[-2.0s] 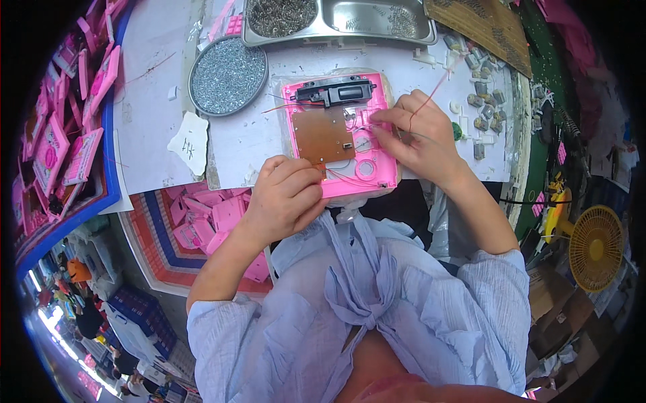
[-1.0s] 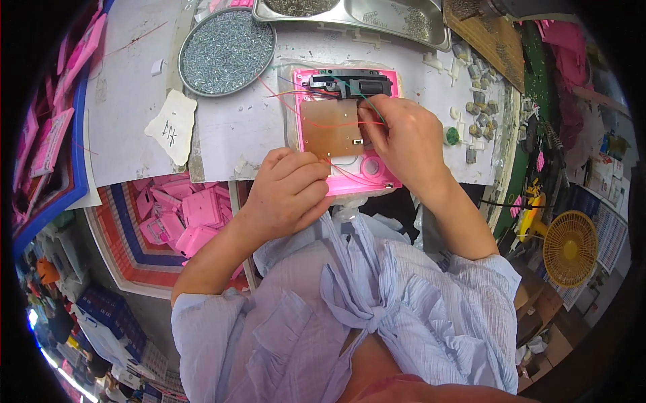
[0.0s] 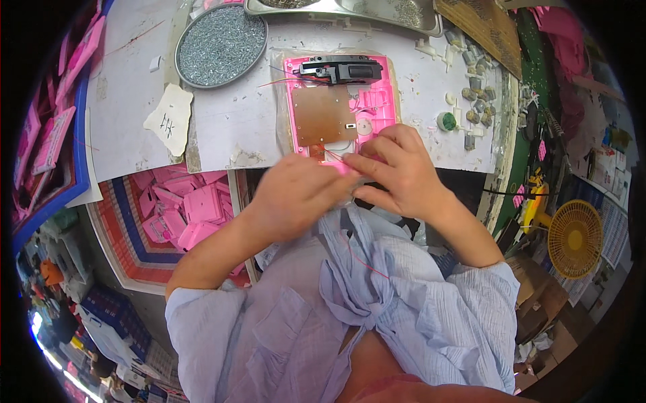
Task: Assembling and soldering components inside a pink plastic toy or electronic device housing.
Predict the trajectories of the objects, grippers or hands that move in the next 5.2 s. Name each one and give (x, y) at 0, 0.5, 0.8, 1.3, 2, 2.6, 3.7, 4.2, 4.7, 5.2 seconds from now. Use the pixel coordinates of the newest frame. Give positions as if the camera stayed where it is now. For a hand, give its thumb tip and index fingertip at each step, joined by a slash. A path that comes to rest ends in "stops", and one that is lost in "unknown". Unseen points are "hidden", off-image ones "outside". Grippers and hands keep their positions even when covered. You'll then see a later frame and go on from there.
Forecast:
small round black speaker: hidden hidden hidden hidden hidden (360, 156) hidden (375, 151) stops
white plastic latch: (428, 49) (428, 49) (428, 49) (428, 49) (428, 49) (428, 49) (428, 49) (449, 54) (483, 85) (395, 153)
left hand: (333, 196)/(342, 180) (310, 219)/(309, 211) (311, 196)/(312, 181) (312, 191)/(287, 195) (307, 196)/(286, 197) (298, 188)/(294, 180) (298, 188)/(287, 181) (304, 128)/(317, 111) outside (351, 141)/(352, 128)
right hand: (355, 197)/(349, 155) (322, 191)/(322, 176) (329, 198)/(327, 183) unknown

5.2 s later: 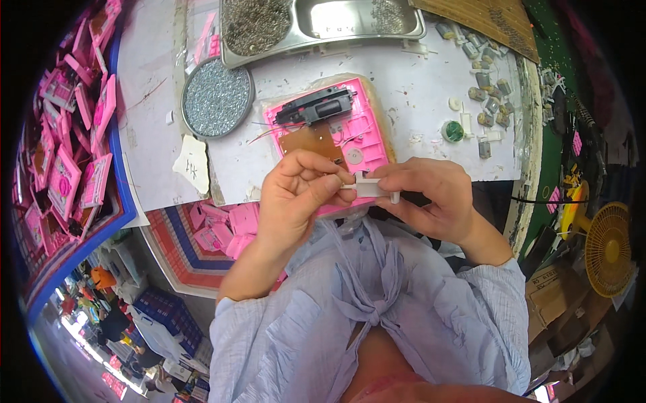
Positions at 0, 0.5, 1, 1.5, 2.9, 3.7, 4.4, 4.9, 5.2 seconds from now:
white plastic latch: (369, 187) (378, 189) (427, 155) (357, 157) hidden (364, 162) stops
small silver motor: hidden hidden hidden hidden (429, 112) (481, 131) (493, 149) (472, 131) (457, 129)
left hand: (328, 180)/(329, 166) (346, 184)/(347, 176) (359, 137)/(350, 131) (329, 150)/(325, 148) (388, 141)/(380, 122) (432, 9)/(411, 7) outside outside (434, 52)/(432, 43)
right hand: (383, 201)/(384, 183) (392, 203)/(389, 193) (430, 168)/(429, 145) (384, 164)/(380, 154) (434, 126)/(440, 101) (488, 145)/(489, 126) (493, 170)/(501, 150) (470, 141)/(466, 115) (462, 136)/(454, 115)

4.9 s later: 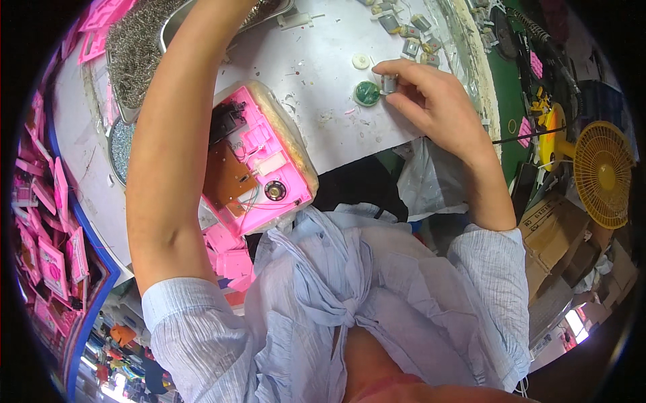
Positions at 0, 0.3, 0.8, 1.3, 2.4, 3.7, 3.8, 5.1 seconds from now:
pink plastic housing with circuit board: (250, 164) (250, 164) (250, 164) (250, 164) (250, 164) (246, 170) (246, 170) (240, 172)
small silver motor: (389, 84) (372, 88) (300, 168) (292, 172) (291, 179) (255, 142) stops
left hand: outside (280, 21)/(276, 11) (287, 195)/(277, 181) (282, 197)/(263, 183) (268, 192)/(246, 183) (232, 192)/(224, 190) (232, 192)/(223, 190) (237, 161)/(235, 156)
right hand: (391, 97)/(376, 68) (381, 93)/(363, 73) (305, 193)/(277, 155) (296, 195)/(267, 161) (310, 181)/(283, 179) (263, 144)/(248, 132) (256, 151)/(241, 139) (273, 150)/(266, 141)

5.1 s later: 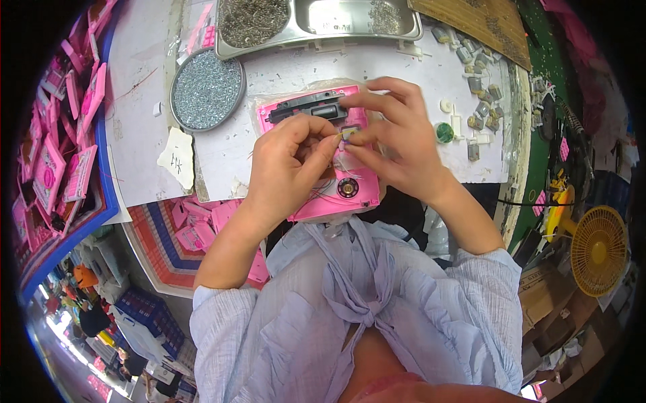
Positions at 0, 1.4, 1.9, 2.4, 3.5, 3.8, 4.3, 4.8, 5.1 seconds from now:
left hand: (330, 141)/(329, 136) (340, 146)/(340, 140) (341, 147)/(338, 141) (340, 148)/(338, 140) (345, 140)/(341, 130) stops
right hand: (365, 146)/(367, 136) (420, 187)/(435, 169) (413, 183)/(428, 167) (412, 187)/(427, 171) (414, 175)/(430, 157) (407, 175)/(423, 158) (413, 176)/(430, 160) (411, 177)/(426, 160) (406, 179)/(422, 162)

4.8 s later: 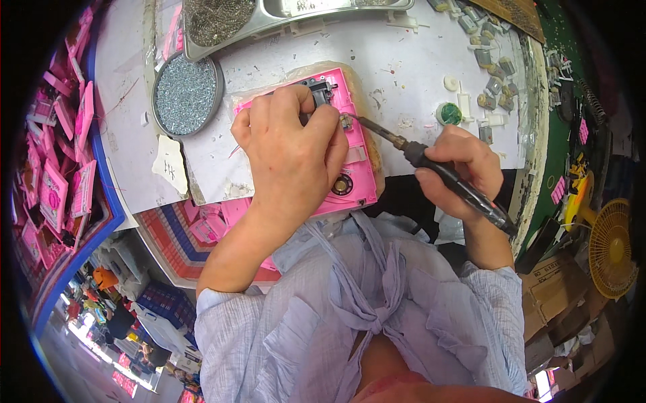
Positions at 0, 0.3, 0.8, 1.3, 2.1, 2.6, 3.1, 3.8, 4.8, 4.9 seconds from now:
black soldering iron: (436, 169) (429, 171) (444, 172) (446, 170) (444, 155) (384, 94) (323, 93) (396, 167) (391, 165) (388, 164)
left hand: (335, 130)/(331, 122) (334, 131)/(333, 119) (334, 130)/(333, 118) (337, 130)/(330, 123) (257, 156)/(249, 140) (284, 123)/(284, 115) (287, 123)/(287, 117) (297, 129)/(289, 131) stops
right hand: (413, 170)/(429, 151) (407, 172)/(424, 154) (421, 172)/(442, 152) (423, 174)/(443, 154) (425, 158)/(444, 137) (349, 118)/(346, 59) (294, 111)/(270, 63) (378, 172)/(387, 147) (378, 169)/(378, 149) (376, 166)/(375, 149)

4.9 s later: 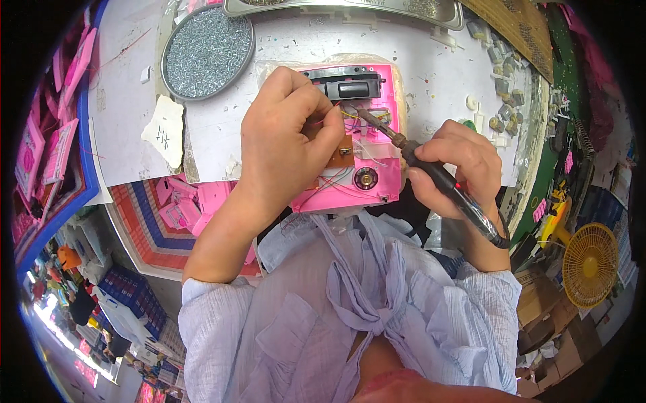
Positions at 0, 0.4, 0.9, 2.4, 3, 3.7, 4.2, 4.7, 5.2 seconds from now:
black soldering iron: (426, 165) (421, 162) (421, 159) (477, 163) (405, 129) (460, 148) (375, 165) (464, 196) (445, 201)
left hand: (332, 112)/(322, 115) (333, 111)/(323, 115) (336, 110)/(325, 113) (360, 153)/(367, 144) (361, 148)/(358, 141) (346, 168)/(350, 158) (345, 169)/(346, 156) (348, 168)/(355, 162) (347, 170)/(355, 160)
right hand: (409, 166)/(422, 148) (400, 160)/(410, 145) (403, 157)/(410, 142) (458, 166)/(483, 145) (379, 150)/(400, 109) (432, 182)/(443, 148) (370, 188)/(353, 167) (457, 202)/(458, 178) (431, 205)/(430, 188)

